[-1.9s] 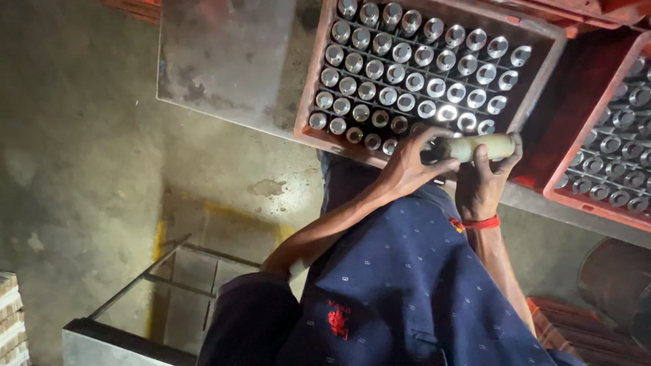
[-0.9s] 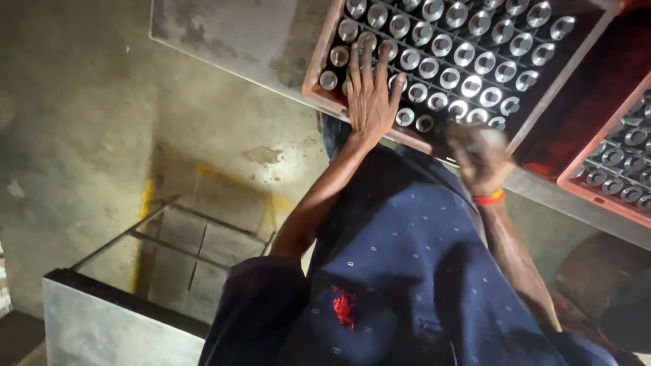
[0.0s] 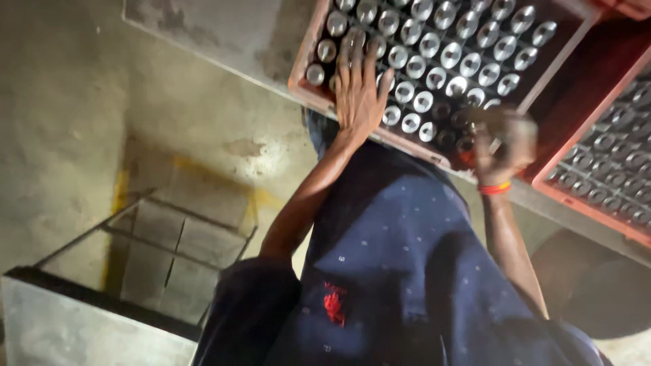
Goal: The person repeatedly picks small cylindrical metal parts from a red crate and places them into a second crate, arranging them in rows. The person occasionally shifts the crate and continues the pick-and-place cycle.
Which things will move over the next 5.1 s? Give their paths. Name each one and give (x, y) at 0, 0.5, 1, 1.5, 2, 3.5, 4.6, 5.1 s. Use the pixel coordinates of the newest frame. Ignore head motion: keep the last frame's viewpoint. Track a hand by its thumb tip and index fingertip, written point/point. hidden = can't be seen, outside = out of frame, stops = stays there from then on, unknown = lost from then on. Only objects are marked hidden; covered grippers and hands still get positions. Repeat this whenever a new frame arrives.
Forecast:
pale cylindrical tapping rod: (496, 124) (509, 94) (522, 62) (547, 68) (535, 46) (532, 6) (459, 82) (445, 109)
faded red crate of metal cylinders: (432, 59) (432, 59) (432, 59) (432, 59) (432, 59) (432, 59) (440, 40) (443, 46)
left hand: (390, 71)/(374, 40) (393, 66)/(373, 38) (392, 67)/(377, 37) (394, 74)/(380, 43) (393, 72)/(380, 41) (408, 95)/(402, 60) (351, 13)/(330, 12) (352, 17)/(329, 10)
right hand: (488, 121)/(515, 109) (497, 89)/(525, 78) (499, 64)/(528, 44) (529, 66)/(567, 44) (524, 47)/(565, 16) (508, 12)/outside (462, 84)/(483, 63) (448, 116)/(463, 100)

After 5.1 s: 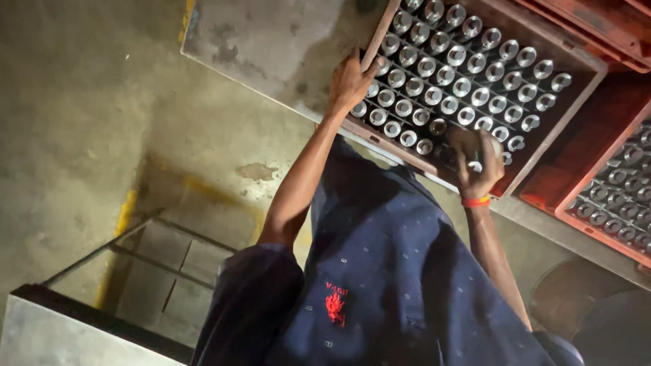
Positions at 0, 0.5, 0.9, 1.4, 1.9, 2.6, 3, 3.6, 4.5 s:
pale cylindrical tapping rod: (473, 142) (459, 167) (457, 127) (441, 108) (450, 86) (472, 78) (499, 31) (521, 14) (432, 17)
left hand: (387, 59)/(364, 53) (387, 59)/(365, 53) (385, 66)/(368, 47) (375, 77)/(355, 56) (372, 76)/(354, 56) (371, 77)/(355, 59) (369, 77)/(354, 61) (368, 78)/(353, 59) (371, 81)/(358, 66)
right hand: (474, 148)/(491, 135) (460, 175)/(470, 164) (440, 137)/(456, 123) (425, 119)/(441, 101) (437, 91)/(454, 68) (471, 76)/(484, 54) (479, 29)/outside (499, 8)/outside (430, 4)/outside

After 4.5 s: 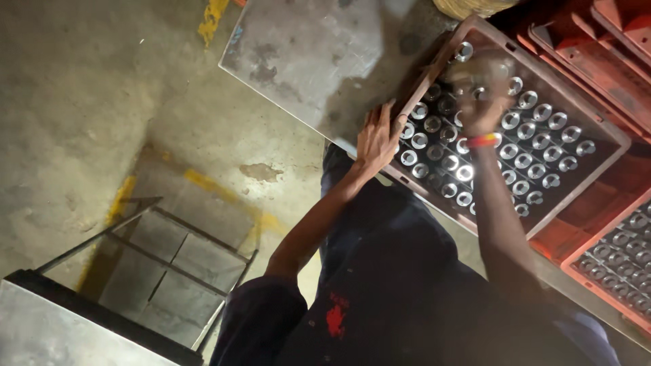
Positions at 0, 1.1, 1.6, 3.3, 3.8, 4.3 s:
pale cylindrical tapping rod: (478, 74) (438, 116) (427, 135) (474, 188) (471, 187) (461, 173)
faded red crate of metal cylinders: (498, 132) (503, 132) (504, 132) (486, 146) stops
left hand: (403, 118)/(392, 100) (398, 109)/(387, 97) (396, 105)/(389, 98) outside (413, 79)/(392, 45) unknown
right hand: (478, 62)/(503, 40) (430, 119)/(448, 102) (427, 138)/(442, 125) (472, 186)/(500, 169) (467, 187)/(491, 169) (457, 173)/(481, 152)

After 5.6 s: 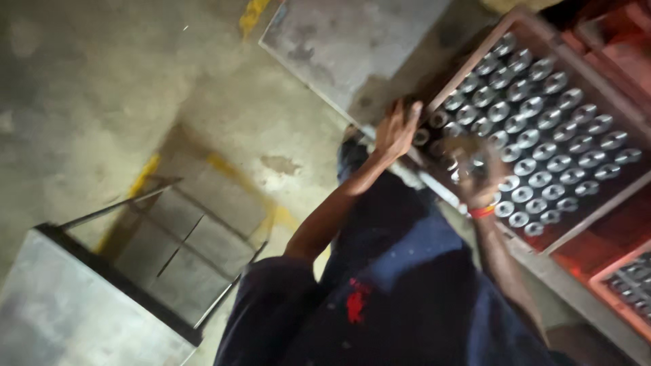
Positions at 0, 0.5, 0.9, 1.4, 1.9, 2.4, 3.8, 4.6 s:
pale cylindrical tapping rod: (468, 150) (483, 153) (504, 173) (505, 191) (561, 111) (545, 147) (431, 92) hidden
left hand: (420, 102)/(411, 90) (417, 104)/(402, 91) (410, 104)/(400, 96) (405, 103)/(397, 94) (399, 107)/(390, 91) (394, 111)/(391, 95) (450, 89)/(436, 66) outside
right hand: (454, 151)/(471, 137) (469, 158)/(489, 140) (484, 176)/(509, 163) (490, 193)/(518, 180) (543, 111)/(584, 89) (527, 152)/(562, 133) (537, 189)/(558, 172) (543, 183)/(572, 174)

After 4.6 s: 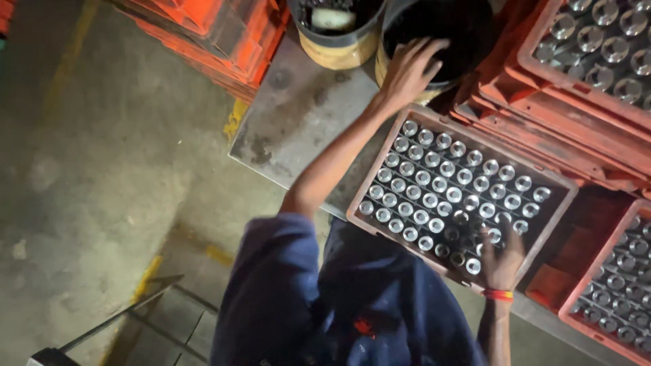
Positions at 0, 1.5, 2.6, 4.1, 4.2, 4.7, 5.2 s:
pale cylindrical tapping rod: hidden (413, 60) (413, 60) (413, 60) (413, 60) (417, 51) (421, 42)
faded red crate of metal cylinders: (458, 195) (437, 196) (433, 197) (443, 196) (438, 195) (451, 200) (451, 200)
left hand: (439, 67)/(446, 42) (519, 186)/(517, 165) (515, 183)/(508, 161) (509, 182)/(536, 173) (512, 177)/(534, 170) (429, 55)/(430, 36) (418, 50)/(426, 19)
right hand: (486, 228)/(507, 216) (527, 184)/(549, 176) (522, 184)/(547, 173) (534, 191)/(552, 178) (533, 194)/(543, 181) (528, 245)/(547, 237) (495, 247)/(520, 240)

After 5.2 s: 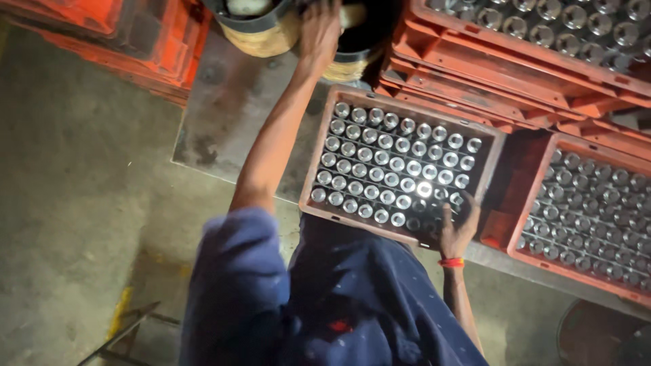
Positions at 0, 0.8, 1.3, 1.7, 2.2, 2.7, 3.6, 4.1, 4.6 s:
pale cylindrical tapping rod: (341, 17) (496, 166) (502, 154) (498, 162) (476, 185) (483, 208) (460, 237) (452, 213) (469, 175)
left hand: (339, 26)/outside (346, 148)/(320, 135) (335, 126)/(323, 137) (335, 127)/(323, 133) (335, 125)/(322, 132) (333, 124)/(323, 133) (335, 124)/(323, 133) stops
right hand: (445, 203)/(466, 191) (485, 167)/(523, 150) (487, 159)/(510, 135) (490, 166)/(516, 146) (478, 189)/(491, 169) (469, 211)/(487, 194) (460, 240)/(474, 230) (451, 222)/(463, 205) (459, 177)/(477, 160)

